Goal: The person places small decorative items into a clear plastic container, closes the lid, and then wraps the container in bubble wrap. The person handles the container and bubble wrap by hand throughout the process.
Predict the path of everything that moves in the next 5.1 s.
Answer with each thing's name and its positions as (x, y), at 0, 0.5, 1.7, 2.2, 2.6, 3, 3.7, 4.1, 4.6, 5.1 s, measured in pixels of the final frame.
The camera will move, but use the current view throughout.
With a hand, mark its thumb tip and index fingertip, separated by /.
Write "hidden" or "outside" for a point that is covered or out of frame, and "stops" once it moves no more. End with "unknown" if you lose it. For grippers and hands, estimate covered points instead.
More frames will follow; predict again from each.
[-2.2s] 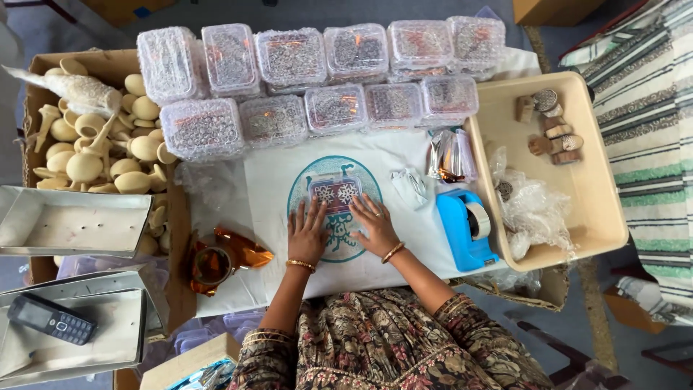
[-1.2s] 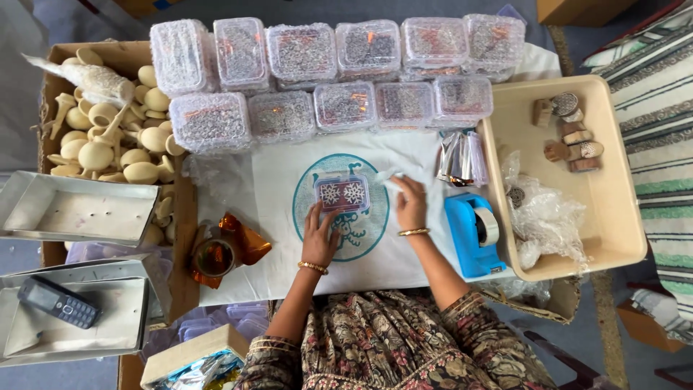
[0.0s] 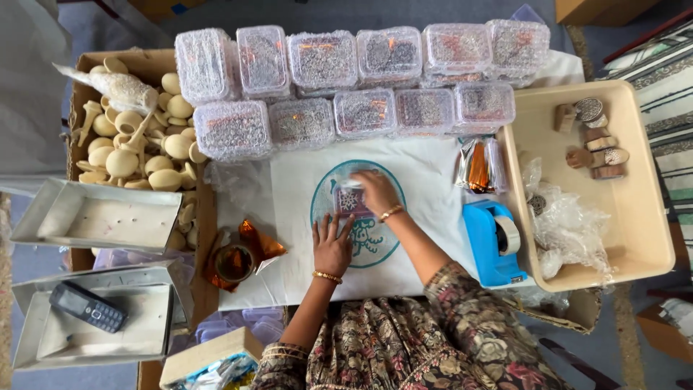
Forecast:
small clear plastic container with snowflake-patterned items: (353, 199) (362, 202) (322, 207) (376, 202) (366, 202) (366, 202) (374, 200) (374, 211) (340, 218) (384, 203)
small white wiping cloth: (355, 177) (421, 160) (430, 189) (413, 212) (417, 219) (422, 226) (428, 236) (416, 230) (423, 224) (430, 218)
left hand: (348, 238)/(352, 216) (355, 223)/(359, 186) (328, 231)/(312, 191) (376, 225)/(375, 186) (327, 273)/(319, 251) (299, 313)/(295, 290) (367, 215)/(369, 190) (371, 231)/(368, 190) (343, 242)/(329, 200) (379, 230)/(383, 183)
right hand: (366, 185)/(352, 177) (420, 172)/(418, 155) (422, 216)/(414, 199) (431, 222)/(413, 215) (375, 253)/(366, 244) (306, 207)/(295, 197) (396, 274)/(382, 271) (425, 246)/(417, 232) (362, 241)/(355, 234) (431, 232)/(422, 230)

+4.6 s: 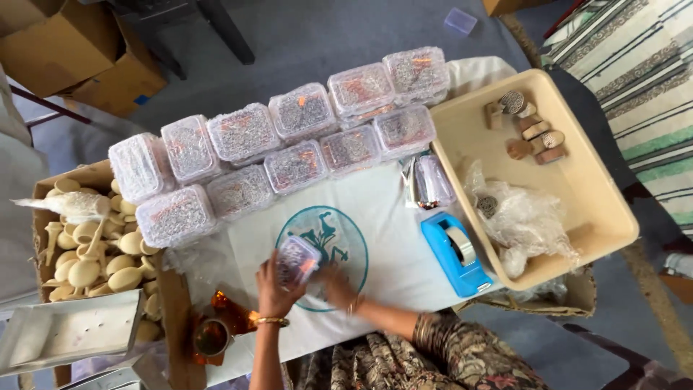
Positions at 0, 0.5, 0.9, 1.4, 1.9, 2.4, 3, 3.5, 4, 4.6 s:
small clear plastic container with snowflake-patterned items: (296, 261) (337, 234) (338, 231) (338, 229) (344, 233) (330, 234) stops
small white wiping cloth: (373, 246) (378, 238) (393, 229) stops
left hand: (304, 284)/(278, 247) (337, 261)/(328, 216) (339, 259)/(330, 217) (341, 253)/(332, 219) (340, 261)/(335, 224) (331, 267)/(328, 238) (325, 274)/(314, 245) (334, 272)/(326, 242) (330, 286)/(315, 259) (314, 300)/(309, 283)
right hand: (329, 274)/(320, 269) (385, 251)/(375, 252) (397, 263)/(389, 247) (428, 244)/(436, 223) (413, 228)/(418, 214) (347, 259)/(339, 224) (364, 252)/(359, 224) (353, 262)/(341, 232) (353, 262)/(342, 233) (359, 242)/(353, 215)

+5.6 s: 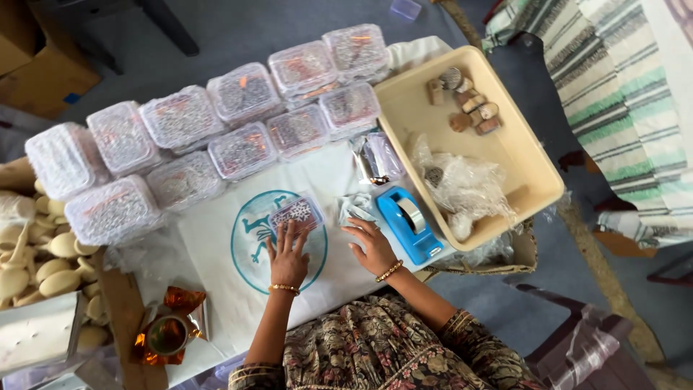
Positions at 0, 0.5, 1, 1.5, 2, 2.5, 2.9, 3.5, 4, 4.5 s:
sheet of bubble wrap: (471, 186) (471, 186) (459, 184) (474, 181) (475, 186) (482, 185) (488, 191) (496, 199) (605, 238) (509, 172)
left hand: (309, 255)/(307, 227) (308, 254)/(301, 229) (382, 233)/(388, 214) (461, 217)/(479, 194) (468, 179)/(467, 157) (462, 205)/(488, 200) (470, 204)/(475, 187) (464, 205)/(454, 180) (455, 201)/(473, 184) (484, 219)/(495, 190)
right hand: (352, 244)/(344, 228) (414, 211)/(411, 200) (477, 186)/(495, 175) (492, 191)/(496, 195) (498, 187)/(494, 189) (505, 187)/(498, 195) (536, 199)/(524, 204) (549, 217)/(550, 217) (660, 279)/(645, 268) (542, 201)/(531, 193)

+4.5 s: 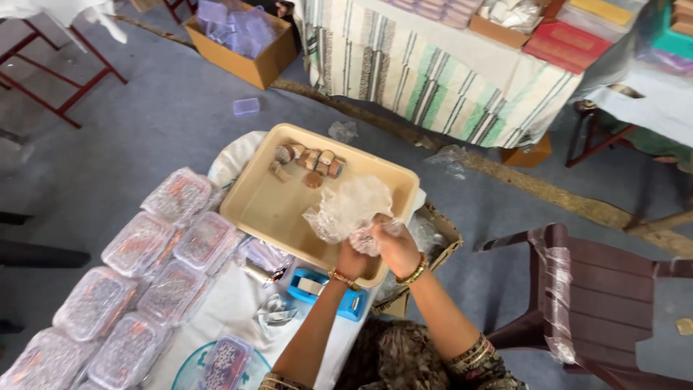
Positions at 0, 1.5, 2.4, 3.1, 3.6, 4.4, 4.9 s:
sheet of bubble wrap: (360, 208) (346, 209) (401, 204) (412, 215) (455, 205) (411, 210) (382, 207)
round wooden stamp block: hidden hidden hidden hidden hidden (359, 207) (334, 229)
left hand: (377, 252)/(370, 222) (356, 251)/(358, 233) (355, 257)/(354, 256) (357, 257)/(357, 253) (331, 241)/(335, 225) (334, 253)/(327, 239) (315, 257)/(305, 235)
right hand: (385, 224)/(376, 221) (378, 206)/(387, 191) (452, 193)/(437, 186) (465, 206)/(447, 200) (476, 214)/(479, 208) (365, 221)/(370, 210) (354, 226)/(353, 209)

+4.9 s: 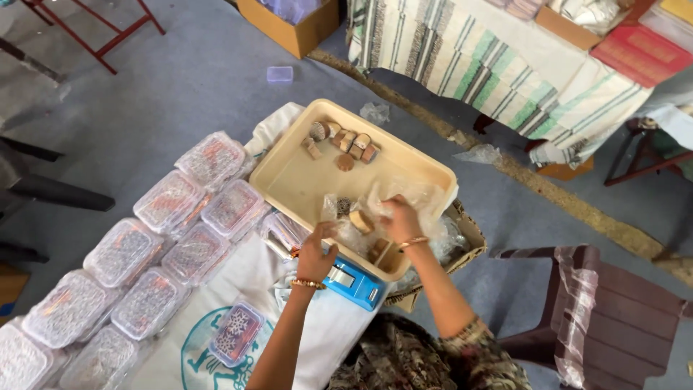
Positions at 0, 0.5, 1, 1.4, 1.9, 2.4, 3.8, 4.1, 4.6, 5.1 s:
sheet of bubble wrap: (412, 206) (371, 237) (292, 268) (283, 285) (275, 315) (291, 335) (293, 313) (294, 319) stops
left hand: (336, 244)/(329, 221) (337, 254)/(325, 214) (263, 306)/(263, 289) (242, 326)/(239, 316) (262, 326)/(265, 318) (233, 349)/(228, 329) (267, 315)/(272, 319) (284, 331)/(279, 313) (277, 326)/(272, 325) (263, 328)/(263, 317)
right hand: (379, 219)/(380, 202) (408, 201)/(394, 192) (331, 241)/(328, 233) (308, 251)/(309, 242) (282, 304)/(258, 292) (279, 319)/(275, 304) (299, 306)/(296, 300) (293, 308)/(292, 301) (291, 322)/(292, 308) (296, 328)/(287, 314)

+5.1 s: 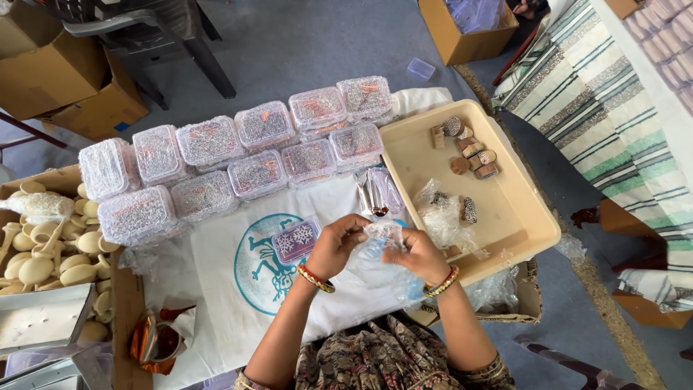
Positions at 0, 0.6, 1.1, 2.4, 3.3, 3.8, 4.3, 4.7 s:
sheet of bubble wrap: (384, 247) (383, 255) (381, 253) (370, 249) (339, 222) (323, 235) (349, 229) (292, 265)
left hand: (364, 237)/(369, 229) (374, 251)/(378, 231) (358, 235)/(353, 221) (341, 230)/(346, 226) (277, 226)/(281, 205) (267, 236)/(270, 231) (284, 245)/(270, 223) (298, 282)/(303, 256)
right hand: (383, 255)/(379, 241) (395, 248)/(389, 238) (388, 251)/(386, 249) (401, 231)/(400, 234) (400, 211)/(393, 210) (380, 234)/(382, 208) (383, 228)/(384, 212) (307, 285)/(300, 254)

